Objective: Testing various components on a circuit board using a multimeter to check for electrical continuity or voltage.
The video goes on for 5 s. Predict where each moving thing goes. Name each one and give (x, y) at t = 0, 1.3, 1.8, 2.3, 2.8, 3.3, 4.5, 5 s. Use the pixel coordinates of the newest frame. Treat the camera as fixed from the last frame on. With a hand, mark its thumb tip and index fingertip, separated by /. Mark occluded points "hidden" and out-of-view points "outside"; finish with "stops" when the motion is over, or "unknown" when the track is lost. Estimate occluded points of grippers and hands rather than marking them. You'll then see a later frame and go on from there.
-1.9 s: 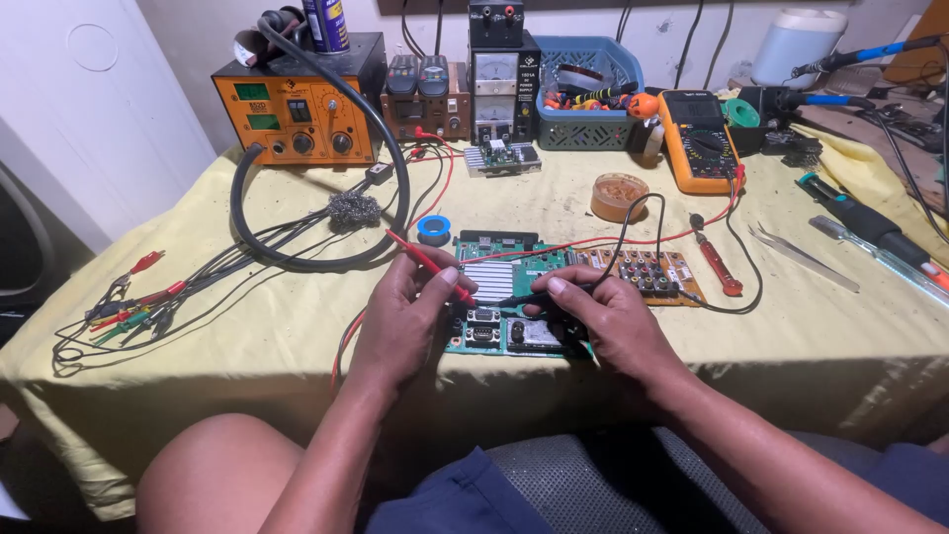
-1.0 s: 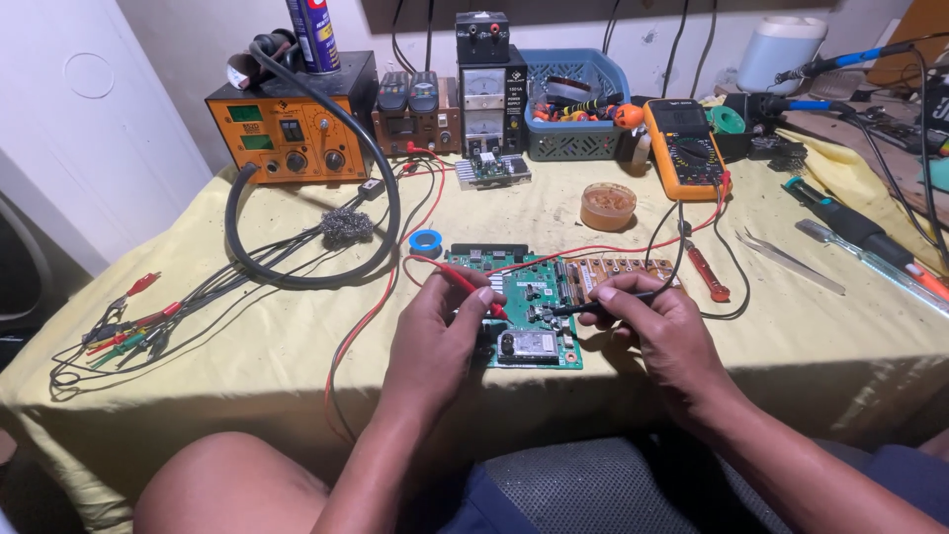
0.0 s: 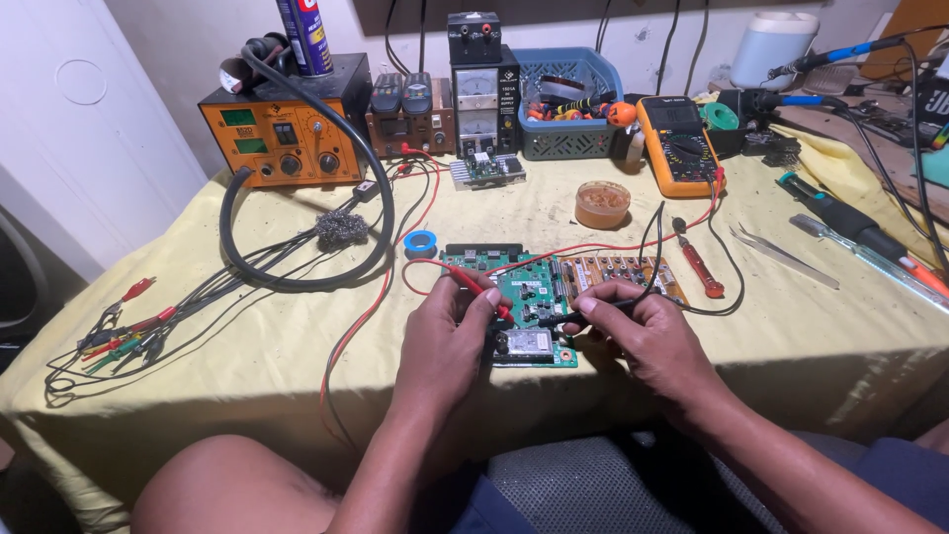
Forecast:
red multimeter probe: (477, 289) (508, 283) (504, 283) (505, 280) (506, 279) (507, 280) (506, 279) (516, 276)
black multimeter probe: (581, 313) (620, 299) (611, 306) (616, 301) (615, 303) (608, 308) (607, 310) (620, 288)
left hand: (492, 293)/(497, 289) (531, 292)/(532, 285) (518, 287)/(524, 281) (520, 283)/(528, 277) (521, 283)/(529, 278) (521, 280)/(529, 276) (521, 284)/(529, 276) (535, 285)/(539, 273)
right hand: (575, 302)/(567, 303) (625, 283)/(615, 292) (613, 293)/(604, 298) (608, 294)/(592, 290) (606, 297)/(592, 292) (601, 302)/(587, 297) (601, 305)/(586, 301) (616, 283)/(600, 274)

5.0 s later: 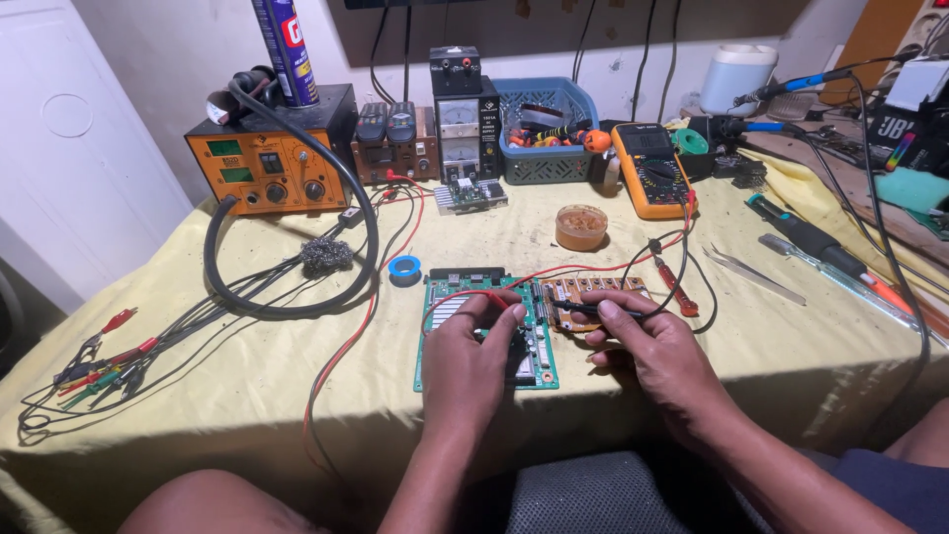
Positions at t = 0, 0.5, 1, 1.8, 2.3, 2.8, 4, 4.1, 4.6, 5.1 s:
red multimeter probe: (498, 301) (515, 297) (516, 297) (513, 296) (507, 291) (516, 286) (477, 278) (479, 276) (488, 275) (488, 275)
black multimeter probe: (599, 310) (594, 318) (593, 318) (597, 324) (598, 325) (601, 328) (585, 299) (575, 295) (560, 300) (559, 300)
left hand: (516, 309)/(520, 297) (533, 306)/(537, 294) (532, 306)/(539, 294) (526, 301)/(531, 288) (517, 295)/(522, 284) (528, 290)/(532, 281) (486, 287)/(494, 272) (492, 286)/(499, 273) (499, 283)/(508, 276) (502, 284)/(509, 275)
right hand: (595, 306)/(580, 296) (589, 321)/(578, 303) (585, 323)/(572, 305) (587, 327)/(570, 307) (591, 333)/(573, 317) (593, 331)/(577, 318) (567, 307)/(551, 285) (558, 304)/(542, 285) stops

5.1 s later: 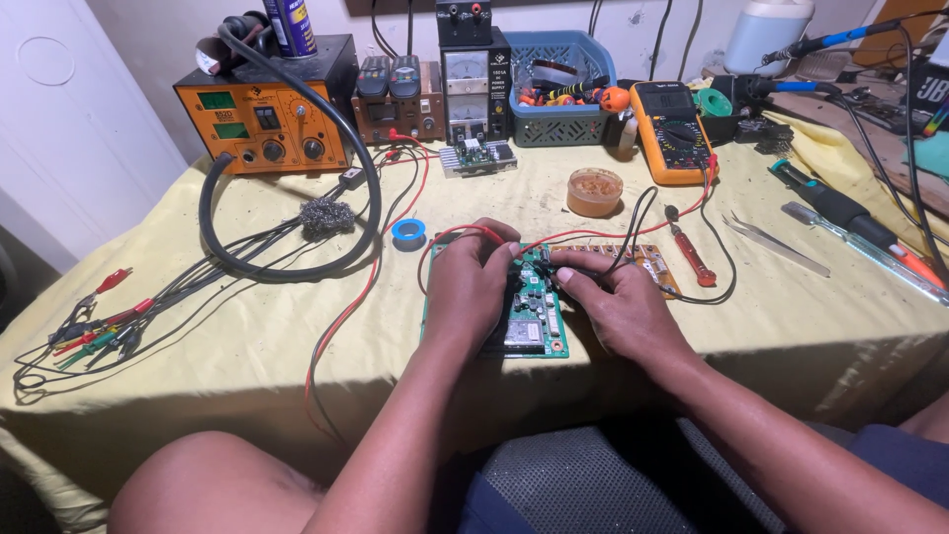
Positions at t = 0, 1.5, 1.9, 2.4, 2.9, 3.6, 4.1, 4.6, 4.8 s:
red multimeter probe: (497, 239) (427, 221) (392, 194) (367, 220) (386, 235) (388, 240) stops
black multimeter probe: (571, 267) (587, 267) (586, 270) (590, 268) (591, 271) (596, 280) stops
left hand: (512, 249)/(519, 240) (442, 232)/(417, 199) (405, 215)/(416, 175) (381, 218)/(370, 207) (409, 234)/(385, 225) (408, 233)/(396, 239) (408, 238)/(410, 244) stops
right hand: (565, 271)/(547, 252) (580, 272)/(565, 248) (577, 275)/(561, 254) (580, 273)/(569, 254) (584, 270)/(566, 261) (589, 268)/(567, 271) (598, 261)/(576, 276) stops

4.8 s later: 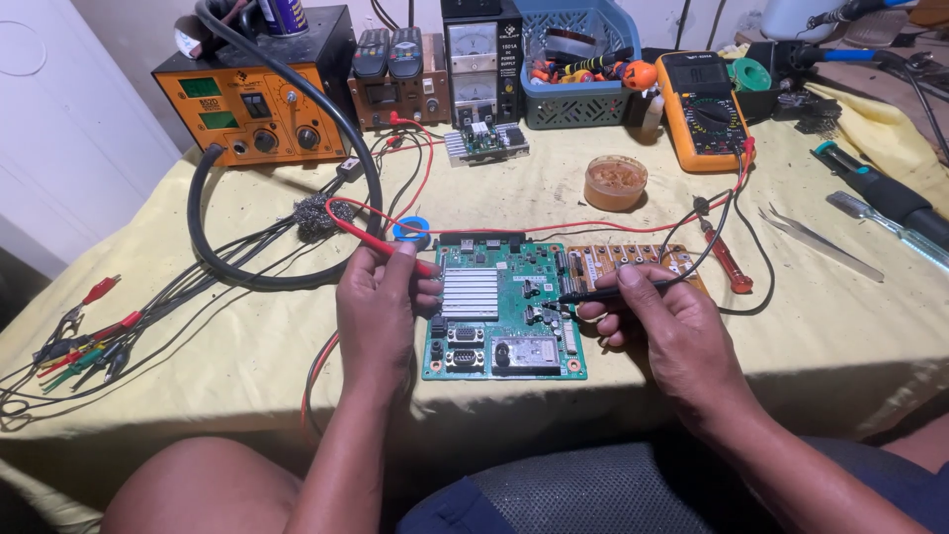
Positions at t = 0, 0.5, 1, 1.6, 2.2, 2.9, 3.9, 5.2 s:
red multimeter probe: (390, 252) (390, 251) (392, 252) (406, 240) (450, 261) (361, 255) (379, 274) (382, 275)
black multimeter probe: (618, 292) (617, 291) (613, 293) (610, 296) (609, 293) (596, 255) (504, 241) (469, 232)
left hand: (412, 245)/(417, 250) (412, 246)/(416, 249) (411, 247)/(416, 252) (431, 238)/(433, 258) (506, 272)/(492, 269) (392, 253)/(388, 245) (403, 279)/(397, 269) (401, 281)/(397, 268)
right hand: (619, 268)/(594, 284) (618, 269)/(593, 282) (611, 273)/(589, 287) (611, 276)/(587, 291) (609, 273)/(584, 285) (591, 252)/(586, 250) (478, 230)/(468, 255) (455, 215)/(454, 259)

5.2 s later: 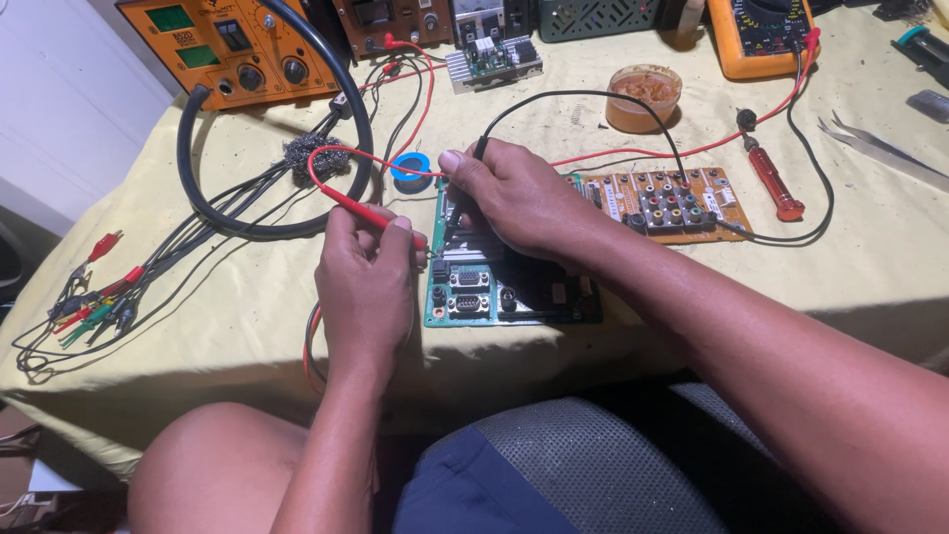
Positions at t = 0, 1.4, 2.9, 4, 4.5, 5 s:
red multimeter probe: (378, 221) (374, 218) (395, 183) (459, 175) (471, 190) (474, 189)
black multimeter probe: (472, 168) (480, 164) (549, 177) (615, 179) (604, 191) (584, 204)
left hand: (399, 227)/(394, 212) (398, 221)/(391, 209) (433, 188)/(425, 170) (500, 182)/(486, 171) (506, 204)/(502, 185) (510, 203)/(503, 184)
right hand: (453, 148)/(457, 200) (462, 134)/(461, 181) (559, 175)/(522, 162) (614, 182)/(588, 172) (603, 189)/(568, 181) (572, 193)/(542, 198)

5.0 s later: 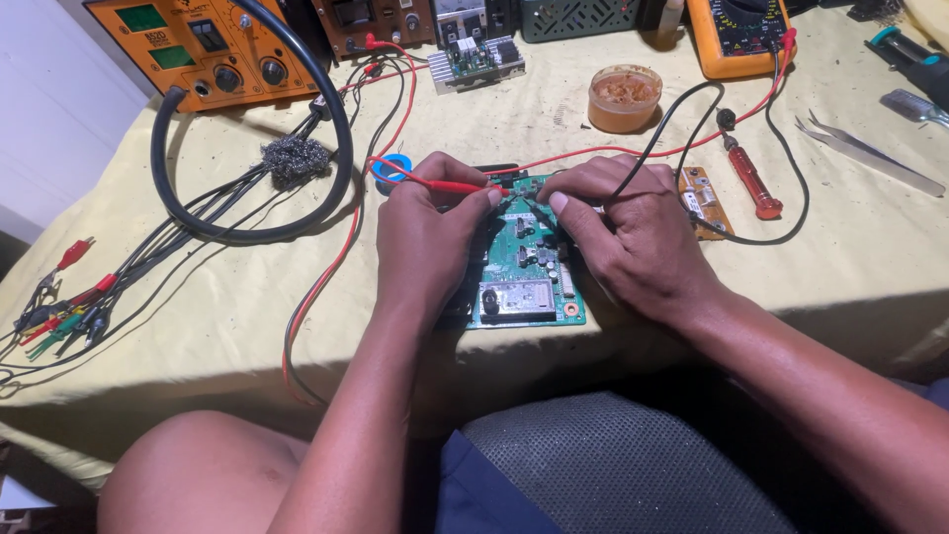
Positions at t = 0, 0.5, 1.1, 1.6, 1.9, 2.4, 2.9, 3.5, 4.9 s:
black multimeter probe: (569, 200) (554, 220) (547, 231) (548, 230) (549, 229) (550, 229) (550, 227) (552, 229) (809, 137)
left hand: (496, 200)/(489, 181) (496, 200)/(489, 183) (496, 203)/(489, 184) (497, 202)/(490, 185) (496, 204)/(489, 185) (497, 202)/(490, 185) (496, 203)/(489, 186) (498, 204)/(491, 186) (496, 201)/(489, 207)
right hand: (557, 189)/(528, 195) (533, 213)/(532, 233) (525, 233)/(530, 241) (525, 228)/(530, 240) (527, 222)/(532, 238) (530, 220)/(532, 236) (530, 221)/(534, 237) (529, 222)/(533, 236) (794, 116)/(799, 131)

